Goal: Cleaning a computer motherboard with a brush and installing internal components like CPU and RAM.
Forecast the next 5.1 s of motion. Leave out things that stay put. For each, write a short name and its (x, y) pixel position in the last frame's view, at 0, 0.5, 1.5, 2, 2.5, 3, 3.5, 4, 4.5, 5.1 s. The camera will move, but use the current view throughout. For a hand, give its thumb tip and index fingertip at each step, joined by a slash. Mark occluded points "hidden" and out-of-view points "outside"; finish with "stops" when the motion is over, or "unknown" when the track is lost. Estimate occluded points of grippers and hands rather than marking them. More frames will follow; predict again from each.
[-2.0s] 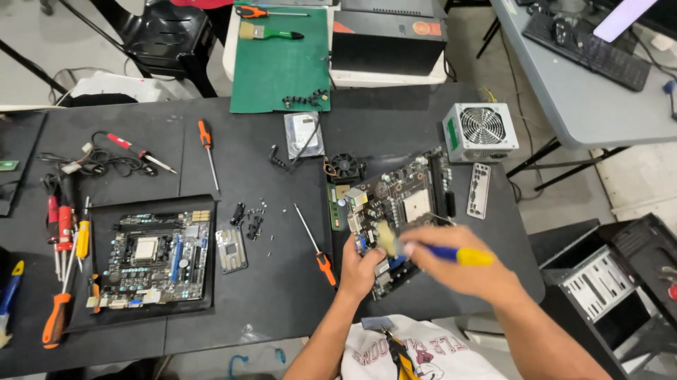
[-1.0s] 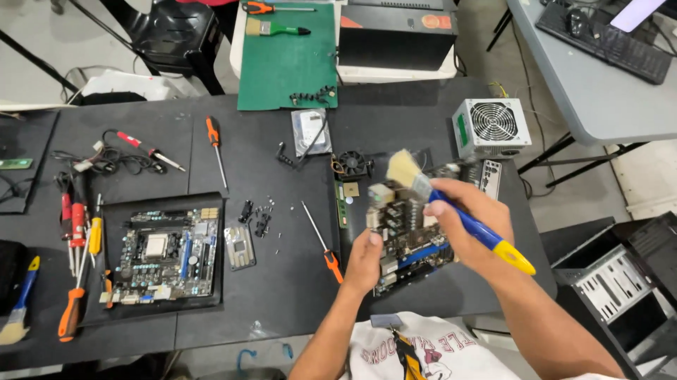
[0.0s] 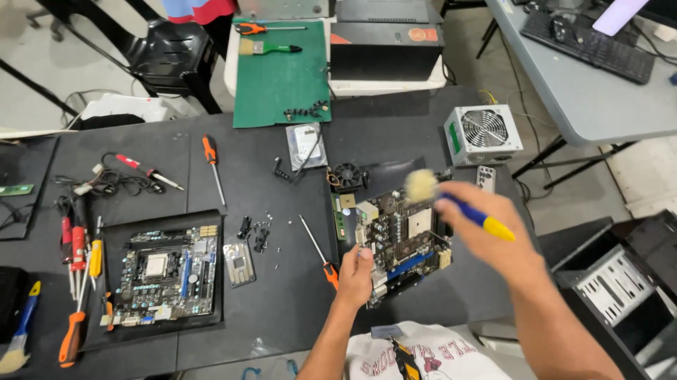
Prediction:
black motherboard with blue slot: (404, 236) (401, 238) (383, 239) (370, 220) (361, 191) (376, 210) (359, 204) (349, 193) (360, 221) (350, 214)
blue and yellow paintbrush: (461, 208) (454, 231) (459, 210) (469, 171) (494, 155) (515, 151) (503, 163) (465, 207) (497, 178) (467, 240)
left hand: (366, 245)/(375, 265) (359, 244)/(365, 271) (344, 249)/(341, 271) (324, 239)/(328, 238) (296, 222)/(318, 236) (314, 233)/(310, 250) (293, 233)/(291, 250) (277, 235)/(286, 217) (282, 234)/(308, 252) (269, 231)/(304, 229)
right hand: (442, 208)/(436, 191) (429, 235)/(419, 227) (441, 202)/(436, 192) (442, 165)/(434, 164) (458, 146)/(451, 134) (476, 133)/(466, 132) (458, 148)/(453, 175) (441, 208)/(430, 210) (453, 156)/(442, 155) (432, 233)/(420, 220)

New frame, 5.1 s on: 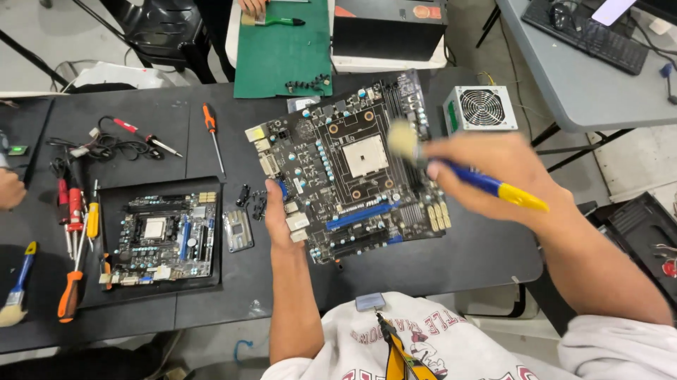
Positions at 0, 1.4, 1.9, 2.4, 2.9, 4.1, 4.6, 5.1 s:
black motherboard with blue slot: (351, 171) (325, 154) (346, 160) (359, 164) (377, 176) (373, 172) (368, 179) (366, 181)
blue and yellow paintbrush: (465, 174) (595, 201) (533, 178) (475, 182) (481, 156) (488, 140) (471, 157) (461, 178)
left hand: (273, 183)/(306, 185) (247, 186)/(279, 172) (268, 193)/(297, 169) (291, 191)/(300, 218) (303, 205)/(326, 202) (302, 205)/(324, 200) (304, 210)/(323, 199) (305, 204)/(326, 207)
right hand: (433, 169)/(421, 158) (558, 189)/(517, 167) (491, 165)/(485, 144) (432, 181)/(434, 181) (438, 140)/(432, 139) (455, 124)/(451, 130) (443, 139)/(441, 145) (428, 174)/(430, 182)

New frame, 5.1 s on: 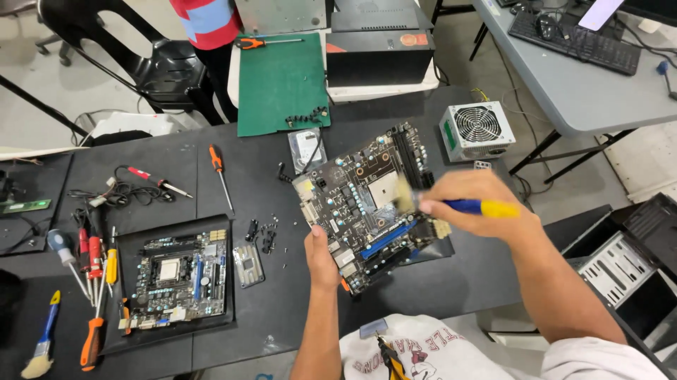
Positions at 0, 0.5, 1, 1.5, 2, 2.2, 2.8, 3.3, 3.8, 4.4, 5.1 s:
black motherboard with blue slot: (370, 207) (364, 204) (354, 197) (361, 205) (364, 210) (355, 208) (344, 220) (379, 238) (400, 237) (412, 239) (407, 238)
blue and yellow paintbrush: (457, 206) (476, 169) (477, 185) (489, 179) (502, 176) (475, 191) (473, 198) (486, 281) (487, 248) (485, 238) (485, 238)
left hand: (312, 235)/(333, 236) (299, 241)/(324, 234) (292, 243)/(316, 239) (298, 242)/(321, 233) (291, 240)/(311, 236) (293, 239)/(294, 228) (285, 243)/(287, 232) (333, 223)/(337, 231) (353, 221)/(351, 238) (375, 234)/(370, 240) (406, 273)/(401, 270)
right hand: (424, 203)/(427, 211) (445, 148)/(440, 156) (440, 176)/(441, 191) (440, 169)/(445, 180) (460, 150)/(457, 170) (444, 179)/(451, 195) (445, 193)/(452, 209) (471, 267)/(474, 282) (486, 254)/(495, 248) (454, 227)/(458, 233) (464, 204)/(455, 214)

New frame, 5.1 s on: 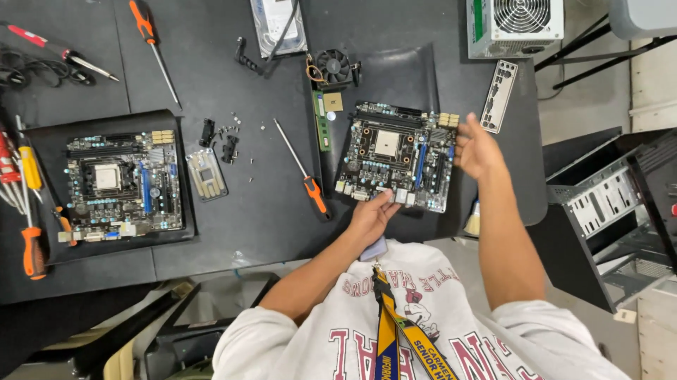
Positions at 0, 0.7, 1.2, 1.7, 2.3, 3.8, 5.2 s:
square CPU chip: (333, 101) (333, 101) (333, 101) (333, 101) hidden (396, 165) (384, 142)
left hand: (390, 194)/(385, 189) (412, 205)/(412, 211) (396, 157)/(392, 140) (400, 119)/(389, 135) (338, 112)/(344, 95) (400, 181)/(399, 151) (378, 154)/(381, 135)
right hand: (472, 119)/(458, 129) (431, 126)/(450, 110) (426, 130)/(447, 111) (427, 129)/(444, 115) (471, 172)/(473, 168) (415, 159)/(396, 157) (422, 184)/(417, 179)

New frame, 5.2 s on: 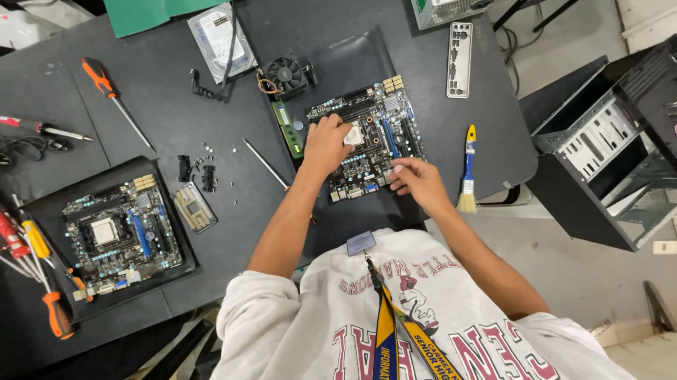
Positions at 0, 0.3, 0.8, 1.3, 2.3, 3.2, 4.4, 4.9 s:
silver coin cell battery: (297, 125) (297, 125) (297, 125) (297, 125) (297, 125) hidden (403, 133) (400, 139)
left hand: (351, 147)/(349, 129) (353, 147)/(350, 128) (355, 145)/(352, 130) (348, 143)/(352, 137) (346, 147)/(352, 137) (304, 130)/(301, 122) (401, 135)/(406, 132) (394, 139)/(399, 136)
right hand: (397, 168)/(392, 164) (396, 169)/(391, 165) (395, 164)/(391, 160) (374, 131)/(368, 112) (366, 155)/(364, 142) (400, 149)/(396, 143) (483, 152)/(482, 154) (482, 153)/(482, 155)

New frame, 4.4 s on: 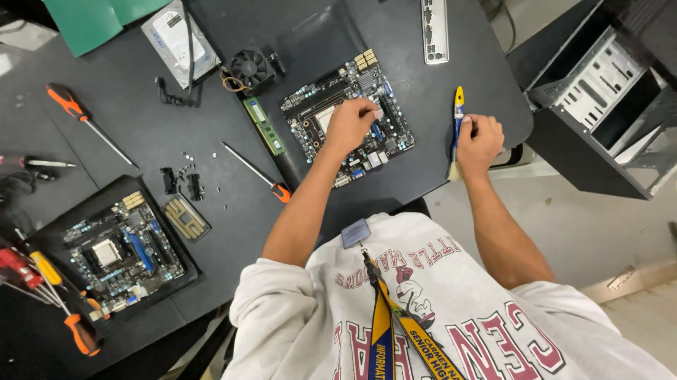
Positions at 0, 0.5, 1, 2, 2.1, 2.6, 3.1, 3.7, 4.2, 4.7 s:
green RAM stick: (264, 126) (264, 126) (264, 126) (264, 126) (264, 126) (264, 126) (252, 101) (259, 123) (270, 140) (283, 156)
left hand: (375, 114)/(380, 111) (372, 119)/(376, 115) (371, 129)/(379, 124) (377, 128)/(377, 129) (378, 126)/(377, 131) (317, 112)/(320, 112) (269, 127)/(259, 115) (271, 142)/(268, 136) (297, 167)/(282, 159) (288, 151)/(262, 112)

